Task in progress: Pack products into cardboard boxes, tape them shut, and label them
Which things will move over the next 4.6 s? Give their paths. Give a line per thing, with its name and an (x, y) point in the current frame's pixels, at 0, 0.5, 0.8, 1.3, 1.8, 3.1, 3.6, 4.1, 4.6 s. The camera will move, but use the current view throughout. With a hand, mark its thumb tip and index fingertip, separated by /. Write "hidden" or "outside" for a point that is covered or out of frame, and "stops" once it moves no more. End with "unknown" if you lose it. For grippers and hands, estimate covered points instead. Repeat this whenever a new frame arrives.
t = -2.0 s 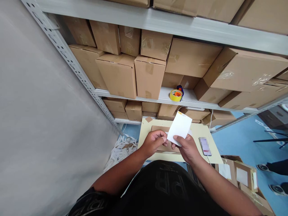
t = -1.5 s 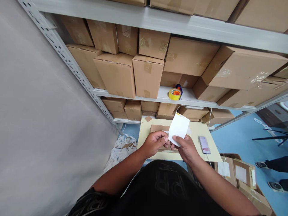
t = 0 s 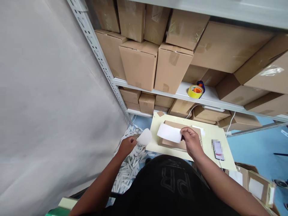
white shipping label: (170, 133) (170, 133) (173, 133) (193, 133) (191, 130) (237, 129) outside outside outside
taped brown cardboard box: (181, 137) (181, 137) (181, 137) (181, 137) (181, 137) (216, 128) outside outside outside
left hand: (135, 142)/(134, 144) (129, 139)/(133, 137) (170, 145)/(169, 138) (180, 137)/(176, 138) (177, 131)/(175, 134) (194, 122)/(192, 115) (281, 161)/(271, 149) outside outside
right hand: (182, 131)/(181, 133) (179, 130)/(179, 132) (176, 133)/(177, 135) (193, 139)/(193, 144) (193, 136)/(193, 141) (239, 146)/(232, 144) outside outside outside

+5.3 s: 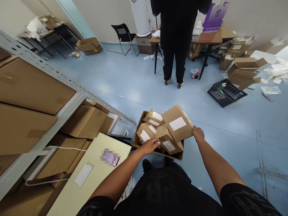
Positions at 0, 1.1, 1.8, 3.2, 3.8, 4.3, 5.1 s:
white shipping label: (178, 124) (163, 160) hidden hidden hidden hidden hidden
taped brown cardboard box: (178, 124) (163, 161) hidden hidden hidden hidden hidden
left hand: (160, 143)/(161, 141) outside outside unknown
right hand: (194, 126)/(195, 128) (131, 168)/(134, 164) unknown

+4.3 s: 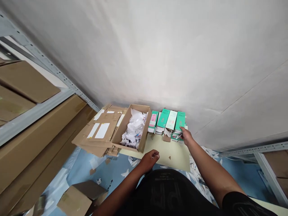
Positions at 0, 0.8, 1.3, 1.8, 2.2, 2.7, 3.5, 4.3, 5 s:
green product box: (180, 122) (194, 152) outside outside outside outside outside outside outside
left hand: (159, 156)/(159, 155) (180, 140)/(181, 140) (280, 206)/(264, 194) outside outside outside outside outside outside
right hand: (180, 126)/(180, 129) (201, 166)/(197, 157) outside outside outside outside outside outside outside

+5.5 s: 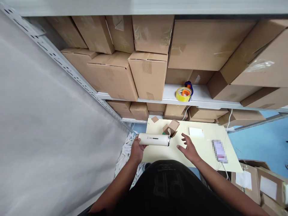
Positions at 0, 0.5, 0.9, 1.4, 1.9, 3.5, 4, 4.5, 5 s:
green product box: (171, 128) (171, 128) (171, 128) (171, 128) hidden (174, 125) (178, 131) (179, 136) (181, 139)
white cylindrical bottle: (154, 140) (174, 141) (176, 141) (176, 135) (171, 135) (210, 151) (206, 142) (184, 129) (180, 140)
left hand: (141, 138)/(142, 134) (166, 151)/(169, 142) (169, 147)/(178, 145) (168, 143)/(173, 139) (164, 144)/(170, 138) (178, 115)/(175, 118) (174, 120)/(173, 122) (173, 135)/(172, 138) (174, 141)/(173, 142)
right hand: (179, 144)/(182, 134) (170, 139)/(173, 130) (184, 133)/(175, 127) (179, 130)/(178, 124) (176, 130)/(173, 124) (222, 145)/(220, 141) (214, 136)/(212, 132) (186, 129)/(190, 120) (183, 144)/(183, 132)

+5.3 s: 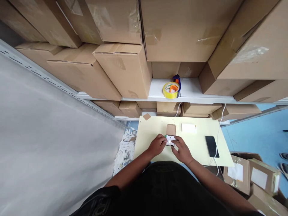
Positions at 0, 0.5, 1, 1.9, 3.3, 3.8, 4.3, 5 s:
green product box: (171, 140) (169, 139) (169, 139) (169, 139) (151, 123) stops
tape dispenser with yellow roll: (171, 89) (171, 89) (171, 89) (171, 89) (171, 89) (191, 143) (194, 149) hidden
left hand: (166, 142)/(167, 142) (167, 145)/(168, 136) (167, 143)/(169, 139) (168, 149)/(165, 137) (140, 153)/(142, 152) (136, 160)/(137, 158) (156, 168)/(157, 166) outside
right hand: (173, 147)/(171, 141) (174, 145)/(174, 140) (172, 144)/(171, 139) (171, 150)/(171, 139) (171, 91)/(177, 92) (194, 143)/(197, 144) (196, 149)/(200, 148) (152, 187)/(152, 179)

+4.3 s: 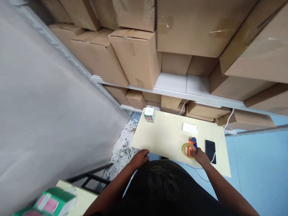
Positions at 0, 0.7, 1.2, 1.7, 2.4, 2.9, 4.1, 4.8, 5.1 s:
flattened cardboard box with white labels: hidden hidden hidden hidden outside outside outside outside (130, 195)
left hand: (148, 157)/(150, 156) outside/(122, 212) outside unknown
right hand: (192, 149)/(197, 150) (141, 171)/(143, 165) outside outside unknown

